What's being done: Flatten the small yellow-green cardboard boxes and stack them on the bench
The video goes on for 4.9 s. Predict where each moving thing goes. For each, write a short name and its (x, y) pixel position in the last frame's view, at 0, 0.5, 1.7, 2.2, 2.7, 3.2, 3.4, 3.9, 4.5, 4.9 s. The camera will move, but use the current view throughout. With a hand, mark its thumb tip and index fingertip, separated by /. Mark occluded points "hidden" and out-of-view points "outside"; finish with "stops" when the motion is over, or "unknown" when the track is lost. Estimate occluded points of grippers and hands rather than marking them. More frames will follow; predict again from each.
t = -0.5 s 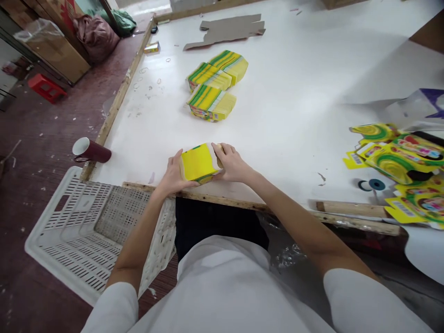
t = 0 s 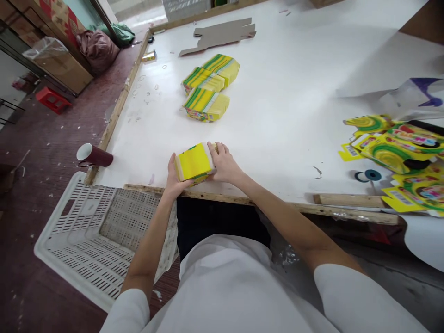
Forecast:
right hand: (206, 179)/(207, 143) (206, 181)/(206, 143) (222, 170)/(223, 172) (214, 163)/(215, 165) (214, 174)/(214, 171) (219, 183)/(220, 185) (218, 188)/(221, 190) (214, 189)/(220, 185) (220, 170)/(214, 170) (221, 169)/(219, 172)

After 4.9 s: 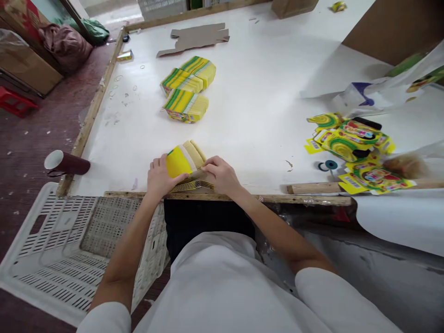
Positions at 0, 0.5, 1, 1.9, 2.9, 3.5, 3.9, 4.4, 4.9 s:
left hand: (186, 173)/(167, 155) (187, 176)/(168, 156) (183, 173)/(166, 157) (182, 169)/(164, 155) stops
right hand: (205, 169)/(203, 172) (200, 168)/(199, 165) (188, 170)/(190, 177) (206, 171)/(199, 164) (187, 165)/(190, 173) (208, 184)/(203, 186) (205, 163)/(200, 162) (196, 160)/(196, 159) (185, 167)/(188, 171)

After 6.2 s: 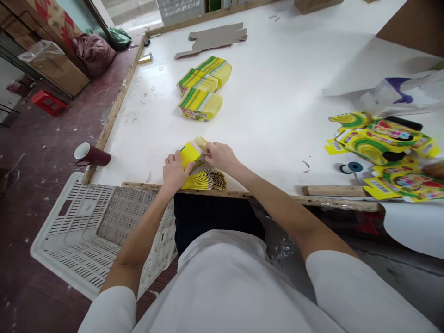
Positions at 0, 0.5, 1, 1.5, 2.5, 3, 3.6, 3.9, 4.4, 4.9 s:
right hand: (207, 153)/(206, 151) (191, 159)/(198, 163) (205, 156)/(202, 157) (211, 161)/(209, 162) (201, 149)/(203, 152) (194, 158)/(200, 162) (209, 157)/(208, 157) (209, 151)/(208, 152) (200, 147)/(203, 149) (196, 156)/(204, 154)

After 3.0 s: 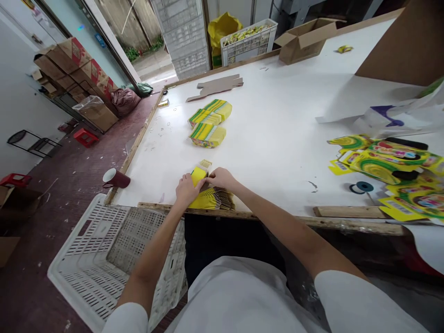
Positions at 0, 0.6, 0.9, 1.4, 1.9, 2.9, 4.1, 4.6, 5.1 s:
right hand: (204, 180)/(210, 184) (218, 179)/(217, 179) (218, 174)/(217, 175) (210, 171)/(212, 172) (207, 179)/(214, 177) (213, 169)/(212, 168) (213, 171)/(208, 171) (216, 168)/(209, 165) (210, 168)/(208, 167)

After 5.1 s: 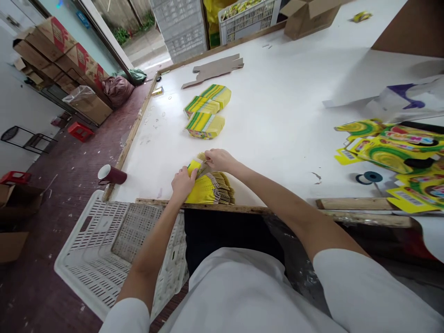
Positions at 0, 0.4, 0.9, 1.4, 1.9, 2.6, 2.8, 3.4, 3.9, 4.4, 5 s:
loose flat yellow-green printed carton: (378, 154) (378, 154) (378, 154) (378, 154) (379, 140) (349, 134) (351, 134) (377, 126) (352, 136) stops
right hand: (207, 162)/(206, 160) (195, 167)/(200, 166) (199, 164)/(202, 163) (273, 145)/(276, 138) (310, 144)/(333, 132) (301, 150)/(308, 141) (304, 150)/(313, 142) (335, 144)/(332, 140) (220, 155)/(216, 146) (207, 164)/(204, 165) (209, 165)/(204, 162)

